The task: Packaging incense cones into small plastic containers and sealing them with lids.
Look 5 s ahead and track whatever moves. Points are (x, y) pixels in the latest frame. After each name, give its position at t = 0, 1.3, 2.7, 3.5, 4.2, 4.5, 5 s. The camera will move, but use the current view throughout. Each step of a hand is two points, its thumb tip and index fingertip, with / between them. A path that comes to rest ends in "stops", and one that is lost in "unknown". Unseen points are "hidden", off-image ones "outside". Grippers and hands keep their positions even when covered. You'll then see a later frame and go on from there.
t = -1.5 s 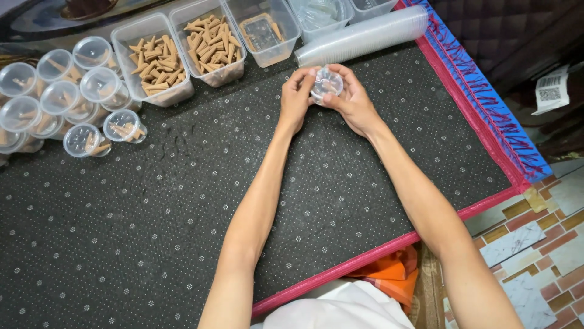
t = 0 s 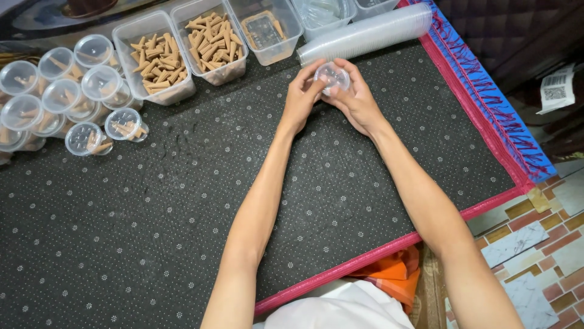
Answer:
lidded clear cup of incense cones: (331, 80) (328, 79) (326, 79) (329, 83) (330, 84) (328, 90) (182, 129)
left hand: (327, 78)/(326, 60) (328, 79)/(322, 57) (319, 72)/(315, 67) (320, 73)/(321, 70) (318, 72)/(318, 71) (319, 78)/(322, 75) (164, 133)/(157, 118)
right hand: (329, 89)/(333, 63) (325, 95)/(332, 63) (329, 89)/(335, 61) (326, 96)/(333, 63) (323, 98)/(335, 64) (312, 112)/(321, 69) (176, 150)/(177, 114)

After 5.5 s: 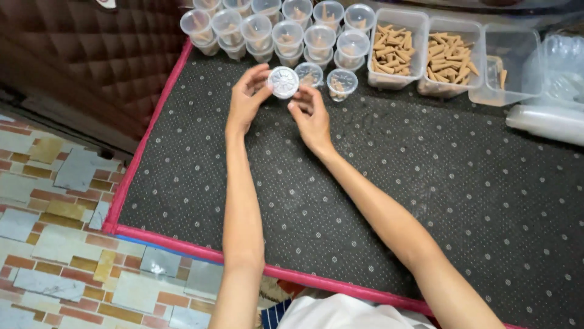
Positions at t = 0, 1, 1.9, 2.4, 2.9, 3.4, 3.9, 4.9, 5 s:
lidded clear cup of incense cones: (283, 83) (280, 71) stops
left hand: (276, 85)/(269, 63) (280, 82)/(271, 64) (275, 70)/(268, 62) (476, 133)/(471, 132) (538, 133)/(542, 105) (520, 128)/(532, 105) (476, 129)/(477, 108) (480, 127)/(478, 94) (480, 127)/(479, 96)
right hand: (291, 104)/(301, 86) (297, 97)/(301, 85) (298, 111)/(294, 103) (468, 122)/(462, 123) (551, 131)/(552, 122) (556, 131)/(558, 120) (557, 131)/(561, 120) (501, 69)/(496, 71) (496, 68)/(491, 72)

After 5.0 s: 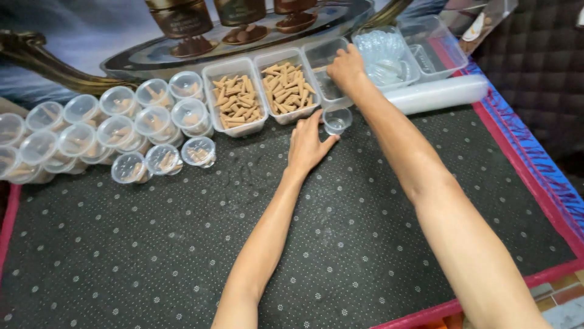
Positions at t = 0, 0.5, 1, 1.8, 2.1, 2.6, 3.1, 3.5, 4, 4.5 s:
small open clear plastic cup: (337, 121) (338, 120) (333, 124) (329, 123) (327, 124) (316, 129) stops
brown incense cone: hidden hidden (345, 84) (345, 84) (345, 84) (331, 83) (318, 82) (308, 81) (311, 119) hidden
left hand: (338, 137)/(323, 111) (338, 136)/(324, 110) (337, 139)/(326, 110) (334, 137)/(323, 109) (334, 139)/(323, 110) (316, 144)/(308, 119) (314, 141)/(305, 115) (315, 141)/(306, 115) stops
right hand: (335, 74)/(334, 78) (344, 76)/(331, 68) (337, 117)/(330, 106) (328, 114)/(327, 111) (323, 114)/(325, 110) (322, 101)/(321, 98) (315, 91)/(314, 84) (316, 74)/(314, 75) (318, 109)/(315, 111) (314, 122)/(313, 122)

